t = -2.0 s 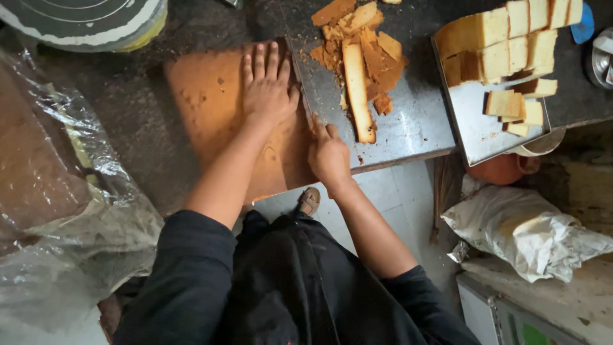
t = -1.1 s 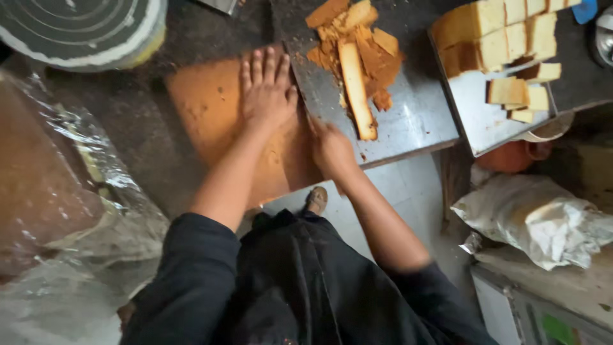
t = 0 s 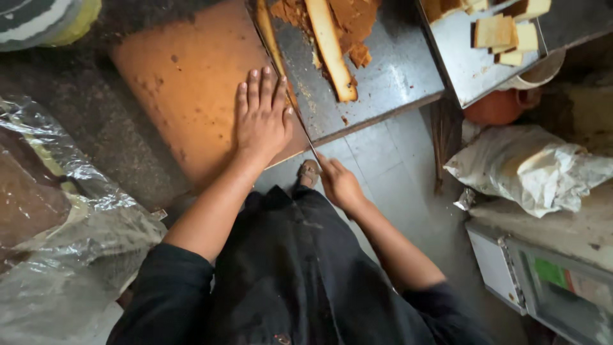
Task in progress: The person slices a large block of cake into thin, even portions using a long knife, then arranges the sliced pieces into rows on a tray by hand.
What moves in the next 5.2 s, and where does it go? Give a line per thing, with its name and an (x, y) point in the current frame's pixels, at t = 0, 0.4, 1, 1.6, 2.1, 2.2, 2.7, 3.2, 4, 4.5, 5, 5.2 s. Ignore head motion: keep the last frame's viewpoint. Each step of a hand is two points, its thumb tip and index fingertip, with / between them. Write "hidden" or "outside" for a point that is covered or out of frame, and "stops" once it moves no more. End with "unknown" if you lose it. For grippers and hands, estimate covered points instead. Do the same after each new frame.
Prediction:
long knife: (291, 101) (275, 64) (297, 110) (298, 115) (304, 85) (296, 88) (305, 118) (285, 44) (281, 69) (283, 85) (294, 98) (297, 114)
brown-topped cake slab: (209, 91) (208, 93) (205, 88) (210, 93) (220, 88) (220, 89) (210, 101) (216, 128) (206, 106) (206, 110) (209, 104) (199, 90)
long cake crust strip: (274, 53) (288, 61) (295, 70) (295, 70) (313, 61) (311, 63) (311, 63) (318, 54) (312, 46) stops
left hand: (290, 109)/(283, 76) (284, 107)/(267, 73) (288, 109)/(273, 75) (301, 129)/(286, 93) (298, 103)/(279, 69) (293, 95)/(274, 62) (317, 135)/(303, 106) (236, 220)/(208, 197) (276, 72)/(260, 36) (274, 75)/(260, 40) (286, 89)/(271, 56) (288, 97)/(275, 61)
right hand: (326, 177)/(321, 157) (302, 121)/(298, 97) (321, 166)/(315, 137) (334, 191)/(328, 169) (328, 148)/(326, 129) (322, 148)/(318, 128) (328, 165)/(321, 147) (303, 80)/(308, 59) (307, 132)/(305, 120) (309, 134)/(305, 124) (320, 152)/(314, 140) (315, 159)/(317, 157)

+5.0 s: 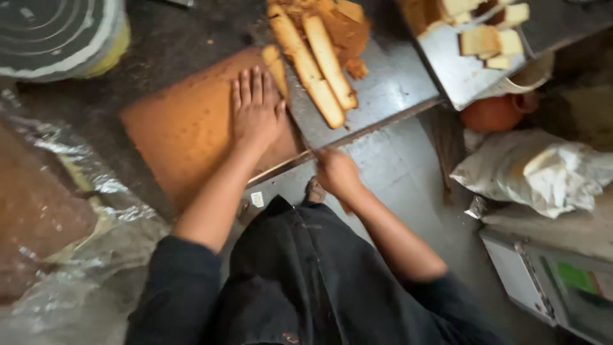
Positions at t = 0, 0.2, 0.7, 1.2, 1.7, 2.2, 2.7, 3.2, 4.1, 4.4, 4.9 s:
long knife: (291, 115) (296, 130) (298, 142) (294, 118) (285, 113) (320, 78) (275, 93) (268, 76) (285, 92) (294, 110) (286, 99)
brown-topped cake slab: (213, 127) (203, 115) (208, 121) (207, 123) (207, 126) (218, 115) (220, 126) (218, 117) (233, 116) (228, 109) (219, 114)
pile of cake crust trimmings: (330, 43) (330, 43) (330, 43) (330, 43) (330, 43) (343, 43) (332, 42) stops
long cake crust strip: (306, 69) (306, 69) (306, 69) (306, 69) (306, 69) (333, 65) stops
long cake crust strip: (278, 77) (276, 70) (290, 97) (296, 95) (294, 101) (324, 79) (319, 83) stops
left hand: (283, 107)/(267, 78) (286, 114)/(272, 82) (286, 118)/(271, 86) (284, 120)/(270, 91) (284, 122)/(271, 91) (227, 107)/(184, 89) (209, 65)/(180, 50) (258, 69)/(244, 38) (271, 70)/(259, 39) (280, 90)/(264, 56) (302, 156)/(281, 112)
right hand: (320, 164)/(313, 153) (316, 171)/(318, 169) (322, 183)/(322, 174) (317, 167)/(315, 163) (320, 169)/(321, 167) (339, 140)/(339, 138) (303, 147)/(303, 141) (287, 121)/(284, 102) (314, 155)/(307, 137) (324, 179)/(320, 166) (321, 153)/(312, 135)

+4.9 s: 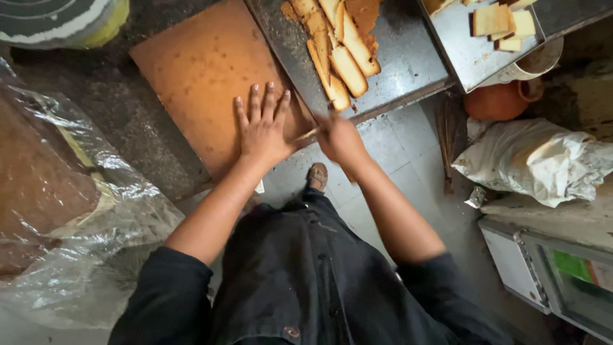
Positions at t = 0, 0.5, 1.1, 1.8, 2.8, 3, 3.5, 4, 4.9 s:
long knife: (289, 79) (315, 132) (334, 92) (296, 69) (239, 60) (262, 93) (286, 117) (309, 113) (269, 57)
brown-topped cake slab: (220, 88) (222, 88) (230, 78) (238, 82) (244, 80) (245, 79) (253, 80) (255, 76) (242, 79)
long cake crust strip: hidden (283, 61) (327, 30) (339, 27) stops
left hand: (302, 138)/(284, 92) (304, 122)/(290, 87) (269, 122)/(247, 92) (232, 111)/(195, 84) (248, 85)/(228, 55) (248, 83)/(229, 55) (282, 107)/(271, 74) (269, 96)/(242, 66) (268, 68)/(248, 37)
right hand: (321, 137)/(313, 119) (346, 181)/(341, 166) (357, 148)/(357, 140) (322, 118)/(318, 104) (274, 112)/(267, 99) (290, 132)/(283, 122) (320, 166)/(315, 152) (326, 151)/(323, 134) (297, 101)/(292, 89)

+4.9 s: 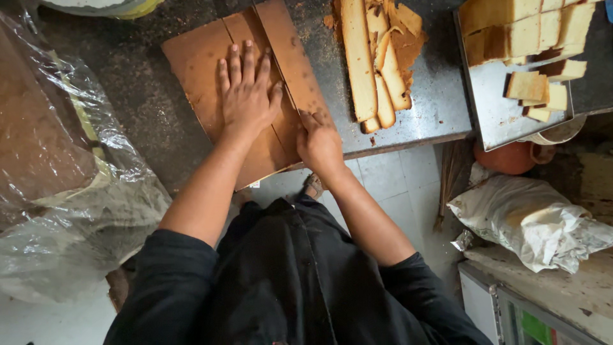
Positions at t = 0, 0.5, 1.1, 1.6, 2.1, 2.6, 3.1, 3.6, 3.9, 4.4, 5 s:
long knife: (282, 77) (284, 80) (326, 158) (325, 150) (255, 104) (258, 113) (272, 137) (284, 156) (308, 193) (303, 131) (308, 149)
brown-topped cake slab: (251, 91) (252, 94) (257, 85) (266, 93) (274, 91) (272, 90) (271, 91) (271, 92) (273, 87) (270, 98) (274, 85)
left hand: (279, 85)/(265, 51) (279, 85)/(266, 50) (281, 81)/(278, 50) (274, 93)/(262, 59) (248, 103)/(227, 76) (251, 102)/(231, 74) (250, 101)/(231, 72) (252, 99)/(231, 71) (253, 99)/(231, 70) (267, 138)/(239, 104) (299, 165)/(289, 120)
right hand: (303, 126)/(300, 112) (313, 139)/(308, 125) (348, 205)/(344, 191) (348, 206)/(348, 193) (276, 151)/(273, 139) (279, 157)/(277, 145) (287, 162)/(284, 153) (307, 195)/(308, 193) (327, 236)/(324, 221) (328, 201)/(327, 187) (328, 199)/(328, 189)

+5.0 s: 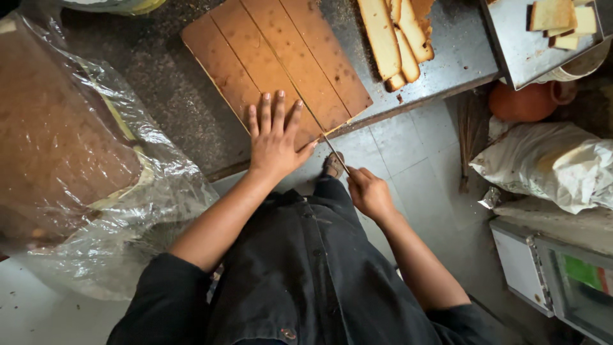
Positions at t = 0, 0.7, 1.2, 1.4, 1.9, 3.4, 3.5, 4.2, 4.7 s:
long knife: (320, 129) (255, 116) (360, 59) (371, 28) outside (337, 97) (333, 101) (351, 79) (340, 64)
brown-topped cake slab: (278, 65) (305, 34) (305, 34) (300, 18) (307, 32) (260, 105) (257, 110) (252, 102) (249, 92)
brown-topped cake half slab: hidden (167, 79) (125, 98) stops
pile of cake crust trimmings: (397, 34) (397, 34) outside outside outside outside stops
long cake crust strip: (379, 31) (379, 31) outside outside outside hidden hidden hidden hidden
left hand: (313, 146)/(297, 100) (234, 145)/(210, 98) (284, 83)/(259, 68) (272, 62)/(243, 53) (258, 39)/(233, 47) (310, 121)/(306, 87) (305, 122)/(300, 89) (243, 141)/(216, 102) (249, 136)/(217, 96)
right hand: (346, 177)/(345, 168) (289, 159)/(285, 146) (391, 116)/(398, 119) (408, 78)/(417, 80) (398, 24)/(405, 29) (348, 147)/(348, 144) (347, 149)/(347, 147) (332, 135)/(331, 131) (333, 123)/(336, 123)

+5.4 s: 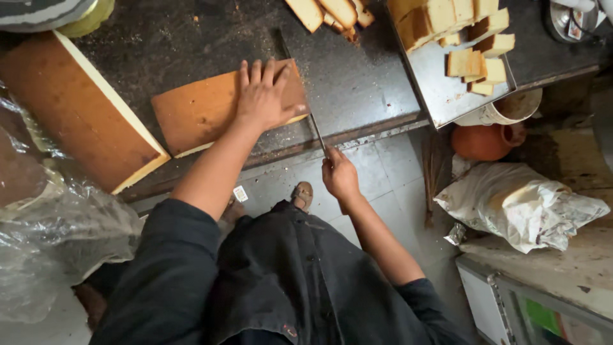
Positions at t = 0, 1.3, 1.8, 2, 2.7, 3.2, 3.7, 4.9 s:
long knife: (310, 110) (309, 108) (308, 91) (300, 82) (315, 138) (311, 114) (311, 135) (311, 96)
right hand: (327, 160)/(327, 146) (323, 155)/(326, 152) (324, 156)/(324, 144) (317, 140)/(317, 129) (329, 185)/(329, 173) (326, 175)/(326, 161) (323, 177)/(323, 167) (324, 159)/(325, 149)

